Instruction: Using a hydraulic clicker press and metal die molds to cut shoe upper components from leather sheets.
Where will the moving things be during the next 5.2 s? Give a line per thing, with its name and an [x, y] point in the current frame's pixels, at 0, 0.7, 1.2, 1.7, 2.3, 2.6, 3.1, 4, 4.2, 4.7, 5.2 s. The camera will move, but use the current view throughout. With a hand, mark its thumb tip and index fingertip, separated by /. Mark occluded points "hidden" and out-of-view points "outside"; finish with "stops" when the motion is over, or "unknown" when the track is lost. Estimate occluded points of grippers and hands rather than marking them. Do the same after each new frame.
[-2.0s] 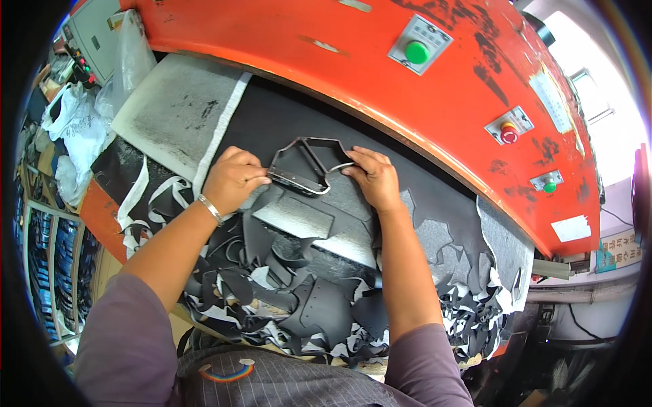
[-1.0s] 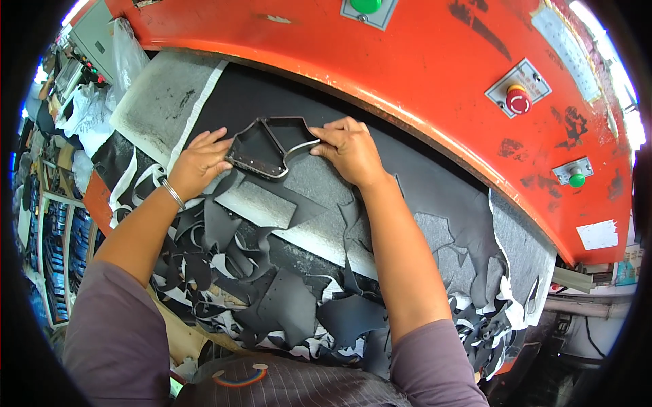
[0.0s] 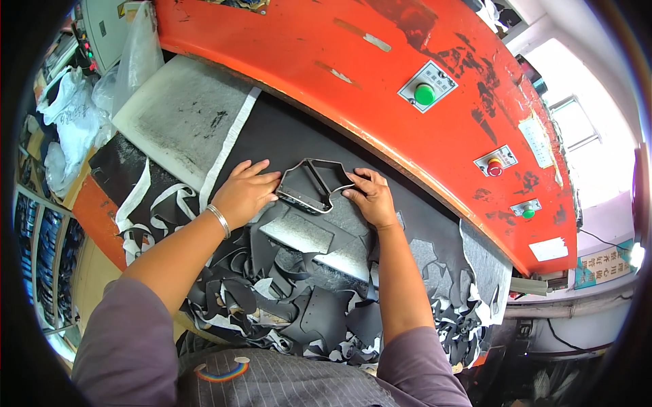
metal cutting die: [312, 184] [305, 196] [305, 196] [305, 196] [305, 196] [297, 198] [249, 257] [234, 159] [226, 163] [230, 171] [241, 146]
sliding press table with white cutting board: [324, 244] [324, 244] [324, 244] [308, 250] [312, 240] [311, 234] [297, 226] stops
black cut leather piece: hidden hidden hidden hidden hidden hidden [261, 240] [229, 288] stops
left hand: [272, 199]/[277, 183] [282, 172]/[279, 155] [419, 264]/[372, 267] [246, 346]/[233, 342] [234, 337]/[221, 327] [234, 304]/[241, 267] [231, 262]/[238, 221] [190, 261]/[191, 236] [190, 229]/[190, 215] [196, 220]/[196, 207] [213, 198]/[207, 168]
right hand: [344, 195]/[346, 175] [438, 247]/[444, 228] [554, 281]/[562, 280] [556, 328]/[569, 306] [308, 214]/[313, 202] [302, 193]/[316, 188] [250, 242]/[247, 233] [250, 154]/[248, 149] [252, 153]/[266, 144] [267, 158]/[255, 143] [277, 143]/[267, 128]

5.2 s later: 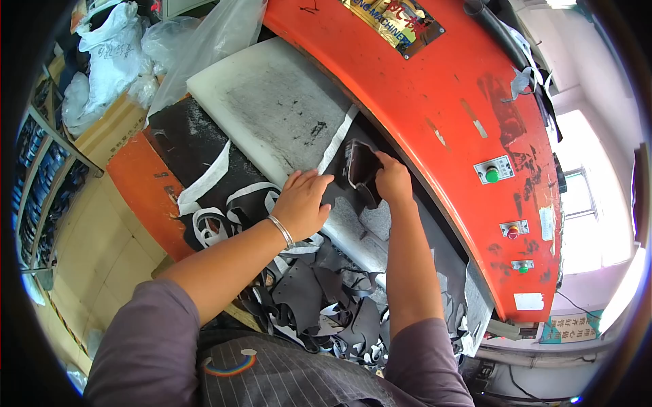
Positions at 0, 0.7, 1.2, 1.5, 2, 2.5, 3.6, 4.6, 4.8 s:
metal cutting die: [363, 168] [355, 171] [362, 179] [356, 174] [362, 181] [362, 172] [362, 179] [349, 187] [349, 187]
left hand: [325, 206]/[329, 177] [320, 205]/[322, 173] [333, 175]/[334, 147] [330, 164]/[334, 146] [330, 190]/[334, 165] [327, 191]/[334, 168] [323, 193]/[329, 170] [333, 193]/[338, 170] [422, 238]/[421, 230]
right hand: [381, 172]/[373, 156] [376, 198]/[396, 178] [366, 207]/[383, 189] [349, 215]/[365, 203] [356, 206]/[376, 194] [371, 208]/[400, 171] unknown

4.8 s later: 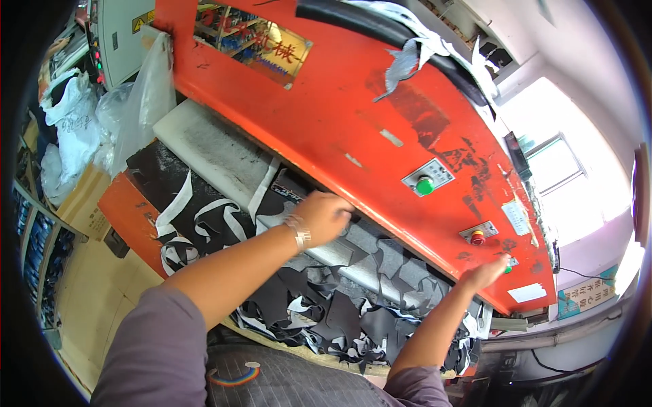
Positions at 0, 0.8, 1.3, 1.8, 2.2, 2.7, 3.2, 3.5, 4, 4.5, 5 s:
metal cutting die: [290, 188] [290, 188] [290, 188] [290, 188] [290, 188] [335, 209] [377, 312] [426, 339] [415, 341] stops
black cut leather piece: [340, 315] [340, 315] [340, 315] [340, 315] [340, 315] [340, 315] [340, 315] [340, 315] [378, 321] [364, 366] outside
black cut leather piece: [280, 293] [280, 293] [280, 293] [280, 293] [280, 293] [225, 215] [349, 292] [344, 304] [352, 324] [356, 363] outside
black cut leather piece: hidden hidden hidden hidden hidden hidden [357, 301] [352, 314] [367, 334] [370, 382] outside
left hand: [348, 215]/[349, 209] [408, 259]/[397, 257] [235, 316]/[225, 311] [234, 316]/[221, 309] [264, 292]/[265, 263] [216, 219]/[214, 212] [339, 303]/[339, 293] [350, 300]/[346, 299] [364, 332]/[363, 318] [365, 391]/[361, 371] outside
right hand: [504, 256]/[506, 254] [517, 314]/[516, 309] [325, 363]/[330, 347] [277, 363]/[294, 347] [288, 230]/[301, 208] [324, 223]/[332, 217] [383, 314]/[381, 308] [425, 339]/[431, 340] [387, 342]/[392, 326] [393, 377]/[384, 373] outside

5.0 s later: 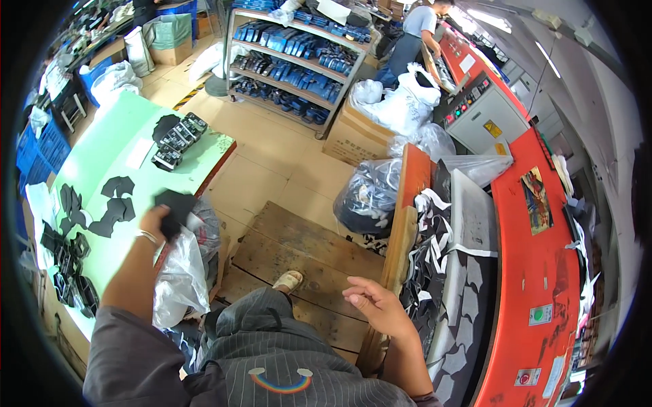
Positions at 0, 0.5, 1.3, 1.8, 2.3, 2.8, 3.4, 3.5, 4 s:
metal cutting die: [380, 401] [380, 401] [380, 401] [380, 401] [380, 401] [381, 397] [383, 406] [394, 406] [442, 382]
large black leather sheet: [479, 321] [479, 321] [458, 329] [451, 331] [447, 332] [449, 321] stops
left hand: [165, 204]/[166, 202] [325, 140]/[322, 140] [483, 260]/[484, 251] [476, 268]/[474, 260] [463, 272]/[468, 266] [435, 358]/[450, 351] [454, 349]/[453, 348] [457, 349]/[459, 347] [445, 355]/[450, 358]
right hand: [352, 300]/[351, 281] [460, 353]/[466, 351] outside outside outside [403, 406]/[414, 401] [421, 401]/[422, 402] [435, 399]/[435, 401] [464, 380]/[459, 384]

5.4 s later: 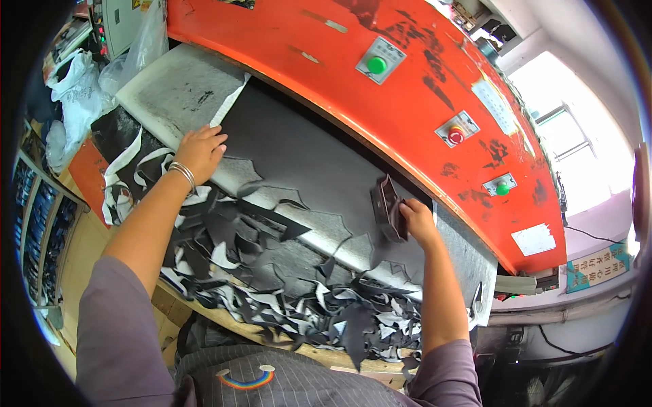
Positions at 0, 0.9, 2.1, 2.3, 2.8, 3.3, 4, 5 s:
metal cutting die: [389, 209] [259, 143] [264, 141] [265, 145] [254, 139] [246, 145] [266, 142] [264, 150]
left hand: [222, 153]/[224, 141] [190, 135]/[198, 107] [187, 133]/[196, 105] [187, 134]/[195, 105] [193, 129]/[199, 99] [183, 123]/[185, 88] [183, 131]/[190, 99] [180, 156]/[182, 123]
right hand: [398, 203]/[397, 205] [219, 148]/[251, 124] [213, 153]/[236, 122] [216, 156]/[235, 125] [202, 146]/[220, 132] [201, 114]/[196, 107] [240, 117]/[244, 126] [210, 157]/[239, 132]

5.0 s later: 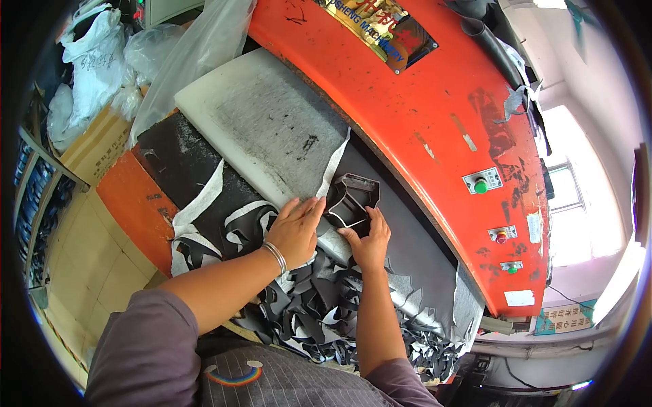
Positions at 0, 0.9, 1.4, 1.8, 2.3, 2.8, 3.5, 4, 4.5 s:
large black leather sheet: [405, 236] [405, 236] [405, 236] [405, 236] [405, 236] [405, 236] [408, 247] [406, 279] hidden
left hand: [312, 230]/[321, 195] [311, 233]/[320, 200] [311, 231]/[321, 198] [312, 233]/[321, 199] [309, 229]/[317, 196] [311, 230]/[317, 194] [317, 232]/[323, 199] [352, 240]/[358, 217] [477, 287]/[462, 282]
right hand: [339, 230]/[370, 210] [363, 210]/[375, 204] [349, 206]/[359, 206] [353, 220]/[387, 205] [345, 227]/[375, 207] [353, 226]/[374, 208] [357, 226]/[376, 208] [464, 296]/[475, 286] [530, 317]/[527, 315]

